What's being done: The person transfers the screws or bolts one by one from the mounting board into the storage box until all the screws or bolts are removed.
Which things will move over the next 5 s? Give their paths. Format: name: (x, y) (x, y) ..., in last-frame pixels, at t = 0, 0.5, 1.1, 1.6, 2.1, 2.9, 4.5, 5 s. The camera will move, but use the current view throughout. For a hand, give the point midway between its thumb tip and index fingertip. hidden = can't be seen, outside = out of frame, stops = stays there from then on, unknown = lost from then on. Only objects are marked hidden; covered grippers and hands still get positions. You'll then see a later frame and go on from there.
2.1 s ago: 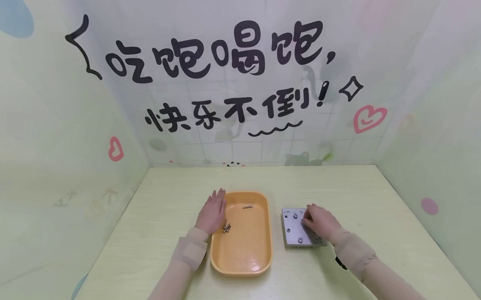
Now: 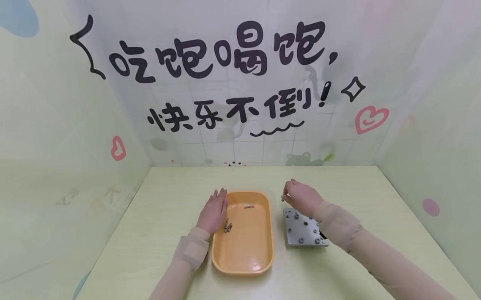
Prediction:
small metal screw: (283, 200) (261, 204) (241, 216) (237, 222) (233, 226) stops
right hand: (278, 196) (255, 202) (237, 213) (232, 219) (234, 221) (264, 200) (312, 225) (312, 225)

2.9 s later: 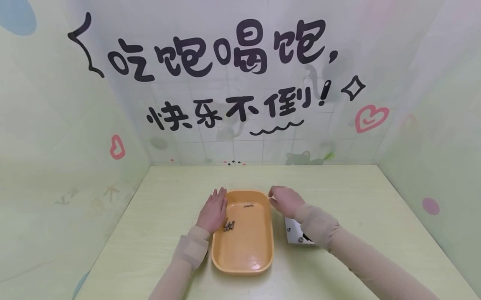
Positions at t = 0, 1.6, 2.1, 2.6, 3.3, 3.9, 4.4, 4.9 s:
small metal screw: hidden (317, 223) (317, 223) (318, 220) (312, 204) (287, 199) (264, 201) (248, 206)
right hand: (264, 199) (311, 224) (311, 225) (313, 220) (307, 203) (282, 197) (258, 199) (242, 204)

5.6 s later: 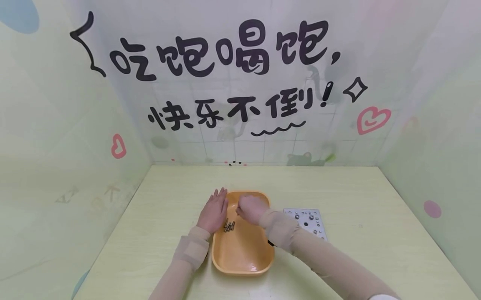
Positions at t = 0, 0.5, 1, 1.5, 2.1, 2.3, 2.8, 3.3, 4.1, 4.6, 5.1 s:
small metal screw: (238, 213) (234, 218) (236, 225) stops
right hand: (232, 210) (230, 215) (232, 217) (252, 204) (304, 211) (313, 217) (316, 227) (313, 232) (306, 224) (292, 224) (283, 229)

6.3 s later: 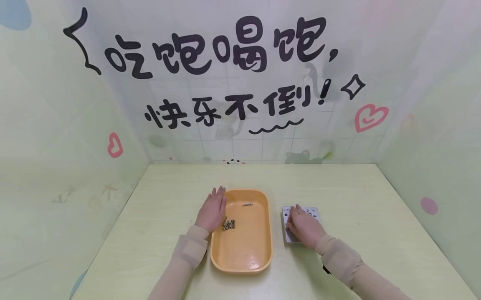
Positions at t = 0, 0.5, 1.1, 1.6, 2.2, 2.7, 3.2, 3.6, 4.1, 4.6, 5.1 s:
small metal screw: (287, 225) (288, 208) (266, 199) (248, 202) (236, 212) (237, 221) stops
right hand: (282, 223) (282, 205) (261, 197) (242, 200) (229, 209) (230, 215) (231, 214) (238, 208) (268, 205) (281, 211) (293, 224)

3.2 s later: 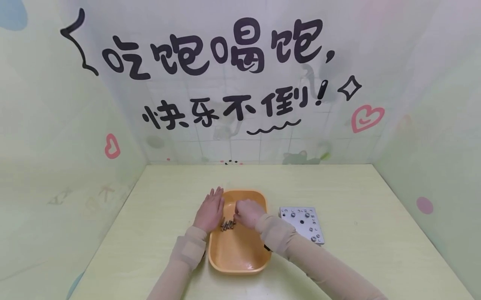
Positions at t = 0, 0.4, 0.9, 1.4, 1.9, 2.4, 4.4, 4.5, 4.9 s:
right hand: (229, 215) (236, 208) (266, 205) (279, 211) (291, 224) (291, 237) (311, 236) (310, 236) (313, 231)

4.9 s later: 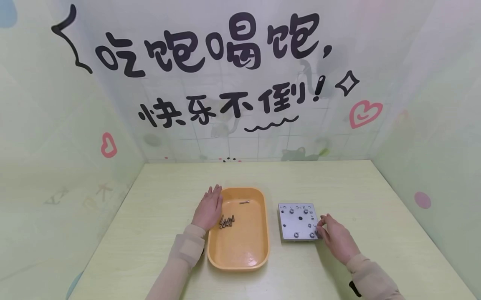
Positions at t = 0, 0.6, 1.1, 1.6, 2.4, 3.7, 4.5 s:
small metal screw: (316, 232) (317, 220) (292, 203) (254, 199) (233, 204) (233, 221) (232, 223)
right hand: (311, 227) (312, 214) (288, 198) (247, 194) (225, 199) (224, 209) unknown

